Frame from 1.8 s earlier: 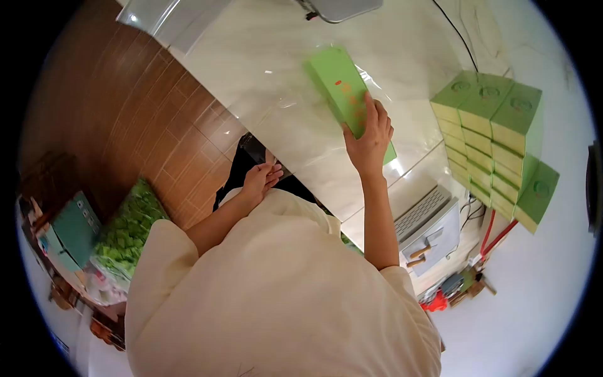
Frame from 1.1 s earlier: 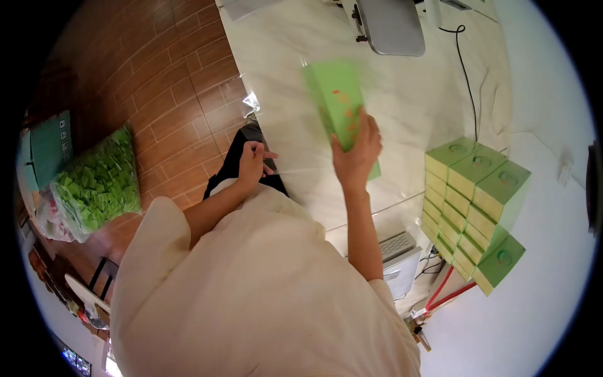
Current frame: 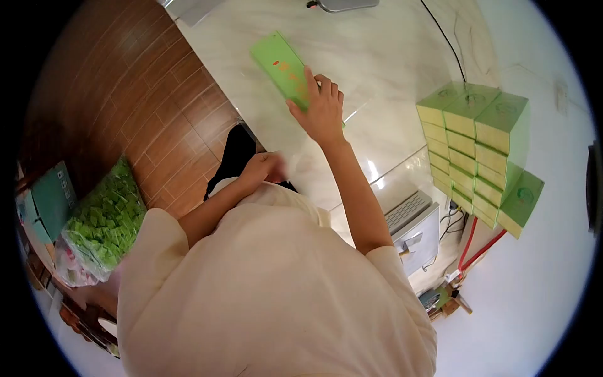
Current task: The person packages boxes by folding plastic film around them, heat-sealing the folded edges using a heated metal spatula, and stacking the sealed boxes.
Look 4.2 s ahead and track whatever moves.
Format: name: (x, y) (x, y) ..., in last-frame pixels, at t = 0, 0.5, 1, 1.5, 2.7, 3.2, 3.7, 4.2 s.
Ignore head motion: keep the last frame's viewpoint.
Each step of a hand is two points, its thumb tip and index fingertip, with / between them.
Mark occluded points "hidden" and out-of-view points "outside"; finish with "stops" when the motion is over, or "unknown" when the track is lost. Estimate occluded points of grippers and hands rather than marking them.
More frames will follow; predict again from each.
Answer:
long green box: (295, 79) (301, 91) (301, 91) (301, 91) (296, 85) (297, 90) stops
clear plastic film sheet: (306, 106) (306, 106) (304, 92) (302, 87) stops
left hand: (280, 154)/(284, 169) (275, 158)/(279, 168) (274, 158)/(273, 169) (270, 143)/(269, 151) (242, 115)/(242, 127) (274, 78)/(269, 95) (265, 89)/(255, 101) (283, 66)/(281, 90)
right hand: (295, 102)/(310, 69) (308, 150)/(283, 152) (314, 137)/(303, 139) (310, 135)/(306, 141) (296, 116)/(312, 83) (265, 123)/(294, 105) (289, 134)/(296, 122) (330, 137)/(348, 126)

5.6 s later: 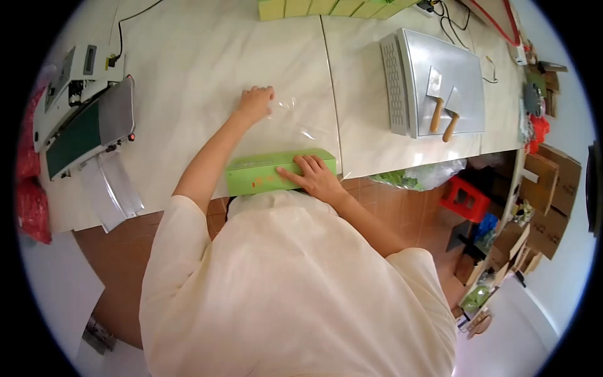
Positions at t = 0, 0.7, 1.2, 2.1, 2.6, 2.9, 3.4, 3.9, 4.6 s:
long green box: (281, 173) (291, 129) stops
clear plastic film sheet: (285, 133) (292, 121) (286, 127) (290, 131) stops
left hand: (269, 109)/(269, 98) (277, 111)/(286, 102) (270, 127)/(278, 118) (272, 147)/(277, 124) (271, 148)/(278, 124) (270, 147)/(276, 123) (270, 147)/(277, 123) stops
right hand: (301, 175)/(279, 167) (310, 142)/(293, 119) (308, 144)/(301, 117) (329, 126)/(326, 108) (380, 126)/(375, 125) (346, 118)/(347, 119) (383, 122)/(376, 127) (371, 119)/(366, 121) (350, 121)/(348, 125)

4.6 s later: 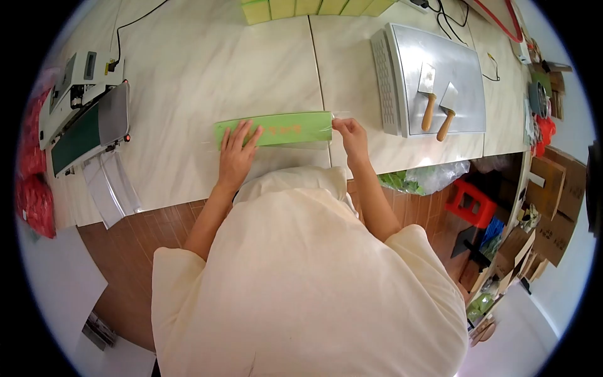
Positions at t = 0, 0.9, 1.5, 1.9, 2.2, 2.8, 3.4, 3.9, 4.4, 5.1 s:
left hand: (254, 148)/(261, 128) (260, 153)/(257, 127) (251, 150)/(247, 145) (250, 149)/(246, 148) (251, 150)/(246, 150) (250, 149)/(251, 138) (246, 136)/(241, 137) (226, 142)/(219, 141) (224, 143)/(221, 138) (221, 139)/(216, 141)
right hand: (335, 120)/(334, 124) (340, 149)/(342, 146) (346, 125)/(340, 133) (332, 125)/(333, 129) (334, 123)/(334, 129) (309, 163)/(308, 153) (295, 136)/(296, 122) (283, 133)/(284, 128) (322, 135)/(322, 129) (320, 123)/(320, 119)

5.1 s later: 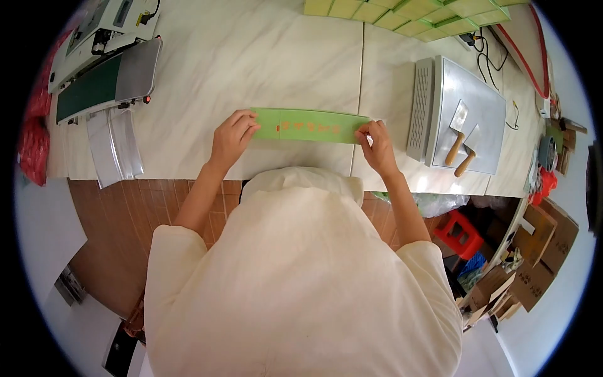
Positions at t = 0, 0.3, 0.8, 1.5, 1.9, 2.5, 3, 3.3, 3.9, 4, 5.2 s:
left hand: (257, 126)/(251, 126) (258, 125)/(252, 125) (257, 128)/(252, 127) (274, 138)/(273, 119) (283, 140)/(282, 134) (282, 140)/(280, 136) (285, 138)/(282, 134) (287, 137)/(282, 133) (288, 127)/(282, 125) (288, 127)/(282, 124) (264, 124)/(258, 121)
right hand: (358, 134)/(361, 131) (358, 132)/(362, 130) (354, 145)/(356, 136) (336, 141)/(339, 134) (355, 145)/(362, 141) (334, 142)/(313, 113) (349, 170)/(347, 149) (372, 166)/(373, 160) (327, 135)/(331, 123) (323, 131)/(325, 126) (323, 129)/(327, 125)

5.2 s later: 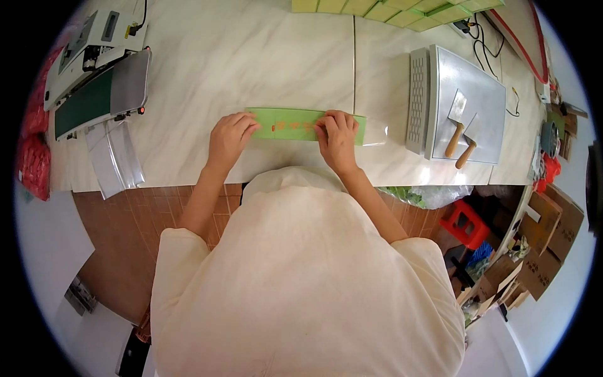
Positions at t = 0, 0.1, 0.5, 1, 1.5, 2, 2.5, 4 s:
left hand: (257, 127)/(252, 125) (256, 126)/(250, 125) (257, 126)/(249, 126) (257, 122)/(249, 122) (258, 120)/(250, 122) (252, 119)/(245, 120) (229, 114)/(237, 116) (237, 115)/(241, 119)
right hand: (318, 128)/(321, 124) (317, 128)/(321, 124) (318, 129)/(321, 125) (317, 127)/(321, 124) (317, 124)/(321, 122) (291, 135)/(278, 121) (294, 132)/(279, 115) (286, 134)/(281, 121)

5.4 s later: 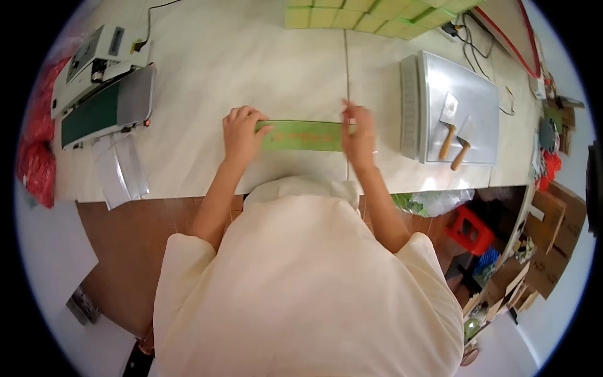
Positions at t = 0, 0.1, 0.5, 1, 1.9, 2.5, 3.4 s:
wide metal spatula with wooden handle: (449, 123) (449, 123) (446, 122) (319, 156) (336, 108) (346, 156) (368, 147)
left hand: (270, 129)/(265, 121) (268, 127)/(263, 121) (267, 127)/(262, 120) (267, 128)/(263, 120) (268, 127)/(263, 121) (269, 128)/(264, 121) (240, 126)/(230, 116)
right hand: (346, 118)/(343, 102) (404, 121)/(405, 109) (444, 129)/(452, 133) (333, 159)/(333, 154) (345, 122)/(349, 118) (344, 166)/(349, 172) (371, 158)/(373, 158)

